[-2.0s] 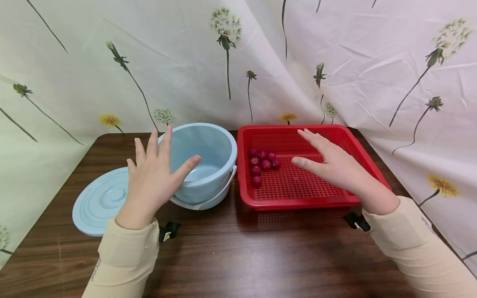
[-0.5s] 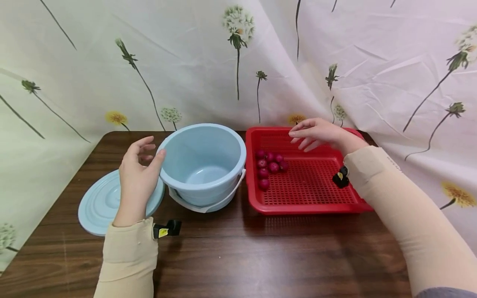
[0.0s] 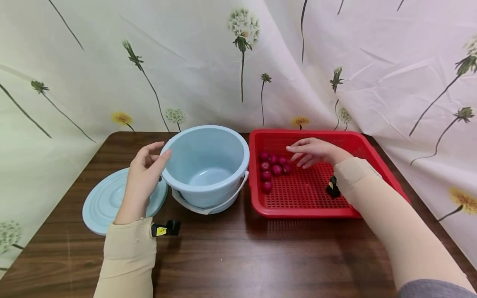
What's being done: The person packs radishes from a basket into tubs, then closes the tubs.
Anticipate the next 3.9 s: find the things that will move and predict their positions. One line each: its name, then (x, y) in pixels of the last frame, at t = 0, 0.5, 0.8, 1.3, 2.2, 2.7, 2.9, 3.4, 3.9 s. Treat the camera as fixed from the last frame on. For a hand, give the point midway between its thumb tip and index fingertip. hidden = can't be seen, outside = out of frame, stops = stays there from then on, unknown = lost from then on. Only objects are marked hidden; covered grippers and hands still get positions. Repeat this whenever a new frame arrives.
small red radish: (286, 169) (286, 169) (288, 168) (290, 167) (283, 152) (274, 137) (269, 133) (250, 134) (238, 137)
right hand: (280, 148) (278, 163) (278, 168) (280, 168) (273, 154) (263, 140) (258, 136) (240, 136) (228, 140)

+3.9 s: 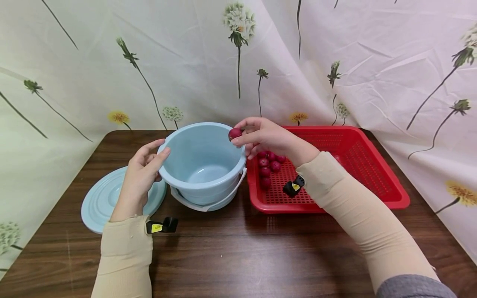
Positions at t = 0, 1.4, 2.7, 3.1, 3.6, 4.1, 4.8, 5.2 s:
small red radish: (235, 134) (210, 169) stops
small red radish: (281, 158) (281, 158) (281, 158) (281, 158) (281, 157) (282, 156) (279, 143) (277, 133)
right hand: (225, 137) (236, 136) (267, 144) (268, 151) (268, 158) (269, 157) (265, 141) (264, 130)

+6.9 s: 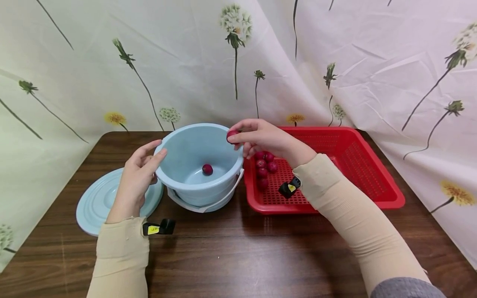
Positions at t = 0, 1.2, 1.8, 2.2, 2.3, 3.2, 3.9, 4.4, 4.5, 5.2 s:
right hand: (220, 138) (220, 139) (234, 133) (246, 134) (248, 136) (258, 152) (260, 160) (262, 164) (262, 164) (261, 168)

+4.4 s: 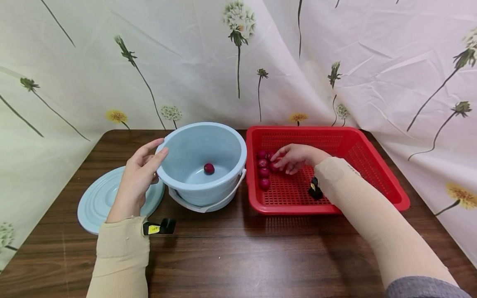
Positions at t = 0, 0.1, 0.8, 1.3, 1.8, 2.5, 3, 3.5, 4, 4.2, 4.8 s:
small red radish: (274, 167) (274, 167) (274, 167) (274, 168) (271, 163) (261, 149) (251, 143) (242, 141) (236, 140) (235, 139) (232, 141)
right hand: (264, 163) (264, 164) (263, 168) (262, 170) (259, 164) (249, 152) (239, 146) (231, 143) (225, 142) stops

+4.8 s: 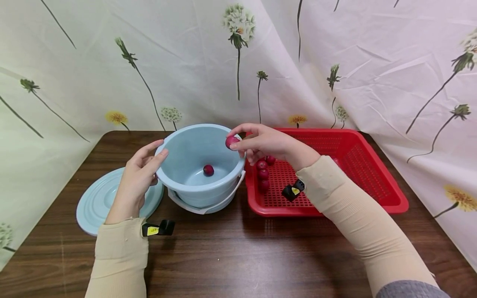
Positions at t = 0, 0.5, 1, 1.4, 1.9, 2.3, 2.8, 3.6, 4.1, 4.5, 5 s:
small red radish: (232, 142) (197, 176) hidden hidden hidden hidden hidden hidden hidden hidden hidden
small red radish: (271, 160) (271, 160) (271, 160) (271, 160) (271, 160) (271, 160) (271, 160) (271, 158) (272, 162) (272, 157) (267, 144)
right hand: (221, 143) (223, 142) (234, 136) (249, 130) (255, 138) (256, 148) (258, 155) (259, 159) (260, 165) (259, 159) (254, 146)

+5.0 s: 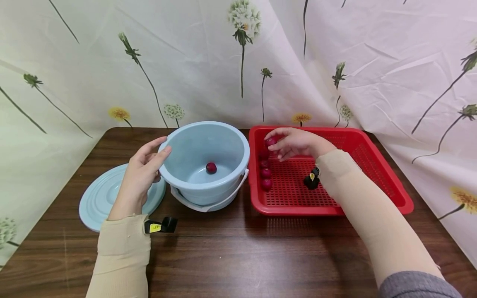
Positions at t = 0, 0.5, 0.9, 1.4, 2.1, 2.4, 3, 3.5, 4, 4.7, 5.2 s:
small red radish: (271, 142) (264, 132) (256, 129) (247, 127) (234, 127) (226, 131) (222, 141) (215, 165) hidden hidden hidden
right hand: (257, 144) (251, 133) (243, 129) (234, 127) (221, 127) (214, 130) (209, 141) (210, 139) (211, 137) (229, 128) (248, 127)

